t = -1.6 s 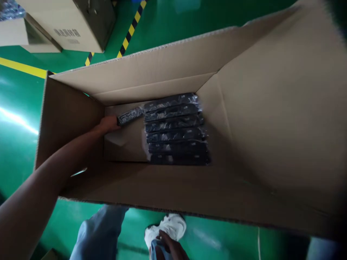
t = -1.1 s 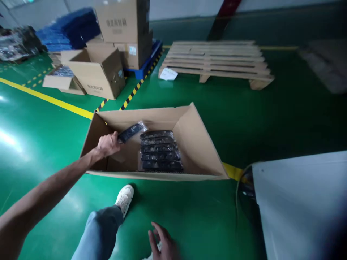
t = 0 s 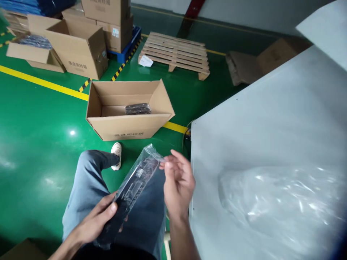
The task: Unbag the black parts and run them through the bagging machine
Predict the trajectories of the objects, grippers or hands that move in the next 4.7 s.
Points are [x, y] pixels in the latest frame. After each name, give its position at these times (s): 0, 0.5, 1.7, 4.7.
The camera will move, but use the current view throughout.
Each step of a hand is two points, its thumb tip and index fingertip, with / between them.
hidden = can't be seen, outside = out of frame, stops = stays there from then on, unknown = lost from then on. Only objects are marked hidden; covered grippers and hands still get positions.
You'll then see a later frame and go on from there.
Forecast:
long black plastic part: [128, 197] [122, 218] [111, 166] [125, 224]
clear plastic bag: [131, 192] [125, 214] [111, 162] [127, 217]
left hand: [114, 201]/[122, 192] [108, 211]/[121, 218] [102, 178]/[116, 172] unknown
right hand: [164, 162]/[168, 150] [166, 172]/[163, 176] [118, 207]/[118, 205] [144, 175]/[155, 163]

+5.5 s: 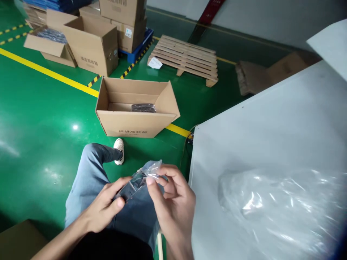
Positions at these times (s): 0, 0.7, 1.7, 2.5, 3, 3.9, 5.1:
long black plastic part: [132, 187] [129, 185] [114, 207] [133, 178] [137, 178] [148, 181] [146, 174]
clear plastic bag: [138, 182] [135, 181] [117, 203] [140, 172] [143, 173] [151, 179] [147, 173]
left hand: [124, 198]/[134, 180] [123, 191]/[132, 181] [122, 184]/[125, 197] [134, 195]/[127, 173] [123, 186]/[125, 183] [122, 198]/[126, 190] [112, 179]/[111, 174]
right hand: [148, 173]/[153, 173] [149, 171]/[147, 173] [149, 172]/[148, 174] [140, 179]/[138, 177] [143, 177]/[143, 185] [166, 174]/[155, 165] [174, 164]/[171, 176]

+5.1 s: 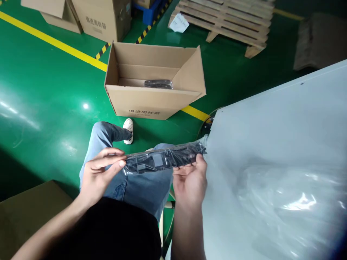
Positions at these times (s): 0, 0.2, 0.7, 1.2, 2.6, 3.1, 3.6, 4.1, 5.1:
long black plastic part: [163, 159] [165, 156] [155, 152] [136, 159] [149, 179] [133, 185] [123, 188] [157, 165] [150, 163]
clear plastic bag: [165, 158] [167, 155] [158, 152] [136, 157] [152, 177] [137, 182] [126, 186] [155, 162] [151, 161]
left hand: [125, 161]/[124, 156] [113, 147]/[117, 146] [132, 154]/[130, 149] [137, 164]/[133, 161] [146, 176]/[150, 160] [137, 172]/[146, 163] [132, 175]/[143, 168] [157, 180]/[153, 167] [150, 215]/[136, 212]
right hand: [198, 150]/[192, 163] [201, 152]/[194, 161] [186, 153]/[180, 156] [154, 169]/[151, 163] [182, 153]/[163, 140] [184, 160]/[179, 156] [174, 166]/[170, 169] [164, 172]/[158, 170] [220, 160]/[206, 163]

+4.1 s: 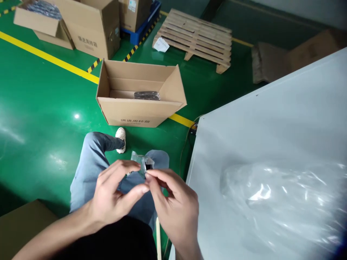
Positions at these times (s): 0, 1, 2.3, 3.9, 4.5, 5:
long black plastic part: [144, 168] [139, 169] [132, 162] [160, 187] [135, 169] [122, 171]
clear plastic bag: [142, 166] [140, 166] [134, 163] [170, 187] [145, 165] [132, 168]
left hand: [144, 182]/[141, 170] [140, 217]/[128, 217] [143, 162]/[140, 169] [154, 179]/[148, 168] [143, 155]/[139, 156] [134, 141]/[137, 156]
right hand: [150, 174]/[145, 173] [195, 160]/[187, 164] [142, 167]/[148, 146] [219, 178]/[198, 180] [178, 168]/[182, 152] [145, 184]/[139, 175]

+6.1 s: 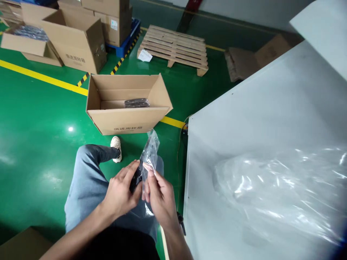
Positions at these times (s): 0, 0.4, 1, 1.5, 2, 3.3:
long black plastic part: [137, 178] [130, 193] [141, 191] [139, 192] [132, 191] [131, 204]
clear plastic bag: [147, 168] [139, 189] [146, 186] [147, 185] [145, 192] [142, 202]
left hand: [139, 180]/[141, 162] [128, 164]/[133, 169] [145, 189]/[140, 175] [147, 175]/[142, 173] [143, 180]/[140, 173] [128, 168]/[130, 171]
right hand: [148, 170]/[139, 163] [157, 173]/[149, 166] [153, 180]/[143, 173] [157, 182]/[148, 174] [151, 173]/[148, 164] [173, 173]/[161, 176]

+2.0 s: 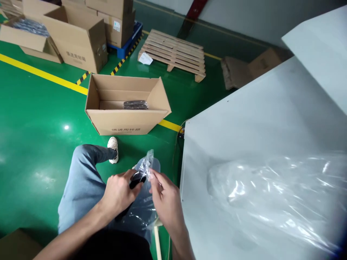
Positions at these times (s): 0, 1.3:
long black plastic part: [129, 193] [128, 206]
clear plastic bag: [142, 194] [140, 204]
left hand: [140, 182]/[138, 174] [126, 169]/[128, 173]
right hand: [150, 175]/[147, 166] [171, 176]/[159, 178]

